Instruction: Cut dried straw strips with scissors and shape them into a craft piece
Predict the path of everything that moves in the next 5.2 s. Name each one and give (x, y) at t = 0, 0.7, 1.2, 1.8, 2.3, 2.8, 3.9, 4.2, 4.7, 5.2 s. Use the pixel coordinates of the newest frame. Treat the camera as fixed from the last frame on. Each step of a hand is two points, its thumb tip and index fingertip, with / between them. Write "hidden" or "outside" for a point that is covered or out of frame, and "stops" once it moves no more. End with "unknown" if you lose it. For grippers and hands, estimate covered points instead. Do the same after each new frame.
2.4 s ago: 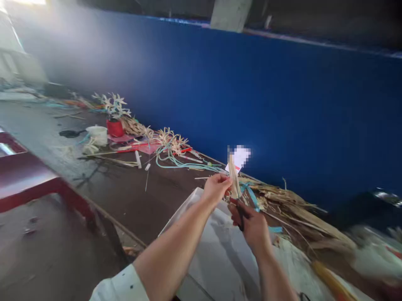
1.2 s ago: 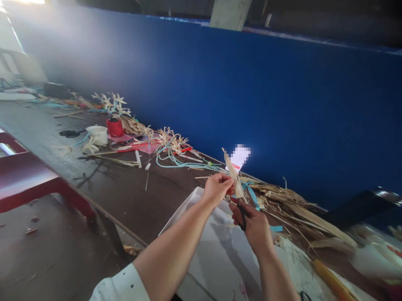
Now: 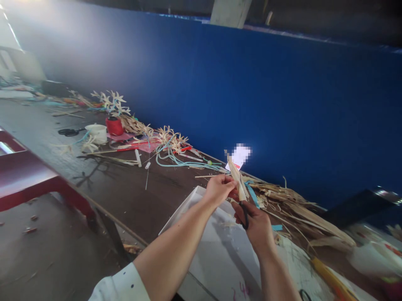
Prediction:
black-handled scissors: (243, 211) (243, 210) (243, 210) (267, 203) (262, 204) (259, 204) (261, 205) (272, 205) (261, 205) (256, 205)
pale dried straw strip: (236, 176) (236, 176) (236, 176) (241, 178) (246, 179) (248, 182) (206, 169) (202, 161) (222, 173) (212, 171)
left hand: (239, 180)/(236, 184) (239, 180)/(236, 184) (238, 180)/(236, 184) (241, 186)/(238, 189) (244, 189)/(242, 190) (244, 187)/(241, 189) (204, 158)/(204, 160) (204, 157)/(203, 159) (243, 185)/(239, 188) (229, 173)/(224, 178)
right hand: (233, 204)/(234, 213) (233, 204)/(233, 209) (232, 204)/(232, 207) (254, 199)/(257, 190) (249, 202)/(252, 195) (246, 203)/(249, 197) (247, 206)/(251, 197) (257, 203)/(262, 196) (247, 204)/(251, 197) (241, 207)/(246, 198)

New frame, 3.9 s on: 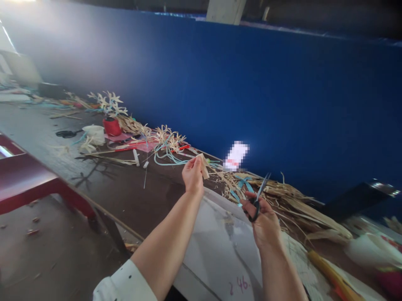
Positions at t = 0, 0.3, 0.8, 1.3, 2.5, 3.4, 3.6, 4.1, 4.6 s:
black-handled scissors: (258, 200) (268, 200) (257, 200) (253, 200) (244, 205) (246, 205) (246, 204) (250, 202) (243, 204)
pale dried straw strip: (203, 166) (198, 159) (219, 170) (209, 168) (218, 173) (219, 175) (219, 174) (216, 174) (212, 172)
left hand: (201, 155)/(200, 158) (200, 154)/(200, 157) (239, 181)/(235, 184) (225, 169)/(221, 175) (235, 182)/(236, 183) (237, 183)/(237, 183) (237, 183)/(237, 183) (236, 181)/(234, 181) (232, 179)/(230, 179)
right hand: (243, 201)/(248, 193) (253, 198)/(259, 191) (243, 200)/(248, 192) (238, 202)/(243, 194) (236, 202)/(233, 195) (237, 203)/(235, 194) (236, 202)/(235, 194) (240, 201)/(238, 194) (234, 204)/(232, 196)

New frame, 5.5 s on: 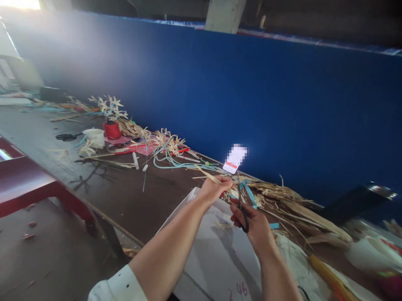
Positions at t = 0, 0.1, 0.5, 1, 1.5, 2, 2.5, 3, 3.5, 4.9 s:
black-handled scissors: (241, 207) (242, 208) (265, 203) (265, 203) (266, 204) (267, 203) (265, 203) (264, 204) (281, 208) (269, 204)
pale dried straw strip: (212, 177) (212, 177) (216, 181) (229, 203) (231, 203) (229, 202) (230, 196) (228, 192) (219, 185) (229, 186)
left hand: (234, 182)/(233, 184) (236, 184)/(235, 186) (239, 188)/(236, 188) (247, 201)/(245, 200) (249, 198)/(243, 196) (250, 198)/(245, 198) (250, 198)/(245, 197) (248, 192)/(246, 193) (235, 179)/(233, 179) (244, 190)/(244, 187)
right hand: (232, 206)/(230, 201) (232, 207)/(230, 200) (253, 199)/(256, 193) (251, 200)/(259, 191) (251, 199)/(259, 190) (251, 199)/(261, 190) (249, 200)/(257, 191) (250, 200)/(258, 193) (264, 200)/(272, 194) (254, 200)/(260, 190)

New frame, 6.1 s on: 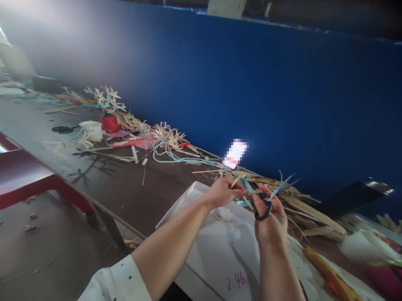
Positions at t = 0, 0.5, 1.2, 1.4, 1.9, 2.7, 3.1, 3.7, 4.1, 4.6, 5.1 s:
black-handled scissors: (269, 199) (269, 200) (276, 201) (274, 201) (269, 199) (267, 199) (269, 200) (270, 200) (268, 199) (266, 200) (241, 202)
pale dried straw strip: (233, 184) (231, 182) (226, 187) (226, 188) (227, 190) (225, 191) (225, 191) (225, 191) (224, 193) (218, 202) (222, 204)
left hand: (248, 192)/(245, 194) (247, 188)/(243, 191) (248, 188)/(245, 190) (248, 189)/(244, 188) (249, 193)/(246, 191) (245, 187)/(244, 190) (244, 185)/(246, 191) (245, 184)/(247, 189) (242, 184)/(245, 188) (227, 164)/(231, 173) (221, 161)/(232, 172)
right hand: (255, 195)/(261, 185) (254, 195)/(261, 186) (260, 195)/(269, 187) (259, 195)/(267, 187) (254, 195)/(263, 186) (251, 194)/(260, 185) (253, 194)/(260, 187) (255, 195)/(261, 188) (253, 195)/(259, 187) (253, 196)/(256, 188) (229, 203)/(232, 190)

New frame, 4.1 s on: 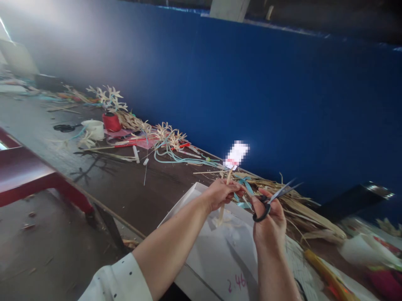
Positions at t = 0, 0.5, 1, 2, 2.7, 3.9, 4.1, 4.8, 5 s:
black-handled scissors: (269, 201) (268, 202) (242, 204) (258, 193) (245, 180) (250, 184) (248, 184) (246, 186) (245, 185)
pale dried straw strip: (225, 194) (219, 204) (224, 206) (236, 176) (223, 166) (234, 171) (231, 164) stops
left hand: (244, 186)/(246, 190) (228, 165)/(233, 174) (223, 162)/(233, 173) (240, 186)/(236, 190) (229, 173)/(227, 180) (236, 176)/(234, 178) (238, 179)/(235, 183) (236, 179)/(233, 182) (235, 178)/(231, 181)
right hand: (254, 197)/(260, 189) (254, 198)/(257, 190) (231, 205)/(233, 192) (245, 191)/(251, 187) (238, 177)/(241, 175) (241, 182)/(244, 179) (240, 182)/(244, 179) (238, 182)/(240, 181) (237, 181)/(238, 180)

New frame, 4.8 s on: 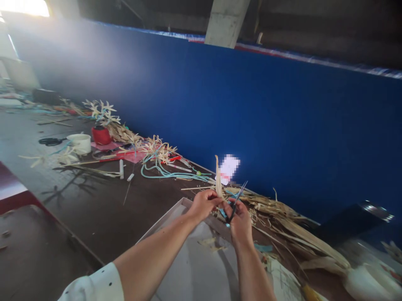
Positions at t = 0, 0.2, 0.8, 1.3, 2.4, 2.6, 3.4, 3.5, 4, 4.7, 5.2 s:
black-handled scissors: (234, 206) (232, 205) (225, 206) (217, 207) (236, 203) (237, 203) (229, 206) stops
pale dried straw strip: (219, 182) (217, 181) (201, 167) (203, 168) (225, 181) (221, 181) (222, 178) (222, 178) (226, 181) (229, 184) (229, 184)
left hand: (223, 199)/(220, 202) (222, 196)/(218, 200) (210, 179)/(209, 181) (209, 179)/(209, 178) (224, 196)/(220, 198) (222, 193)/(219, 196) (216, 188)/(217, 189) (215, 187)/(216, 187) (214, 190)/(216, 191) stops
right hand: (225, 201)/(229, 199) (224, 201)/(227, 199) (218, 204)/(216, 199) (208, 207)/(208, 203) (224, 201)/(231, 193) (225, 201)/(231, 194) (221, 204)/(219, 202) (221, 205)/(218, 203) (219, 210)/(219, 204) stops

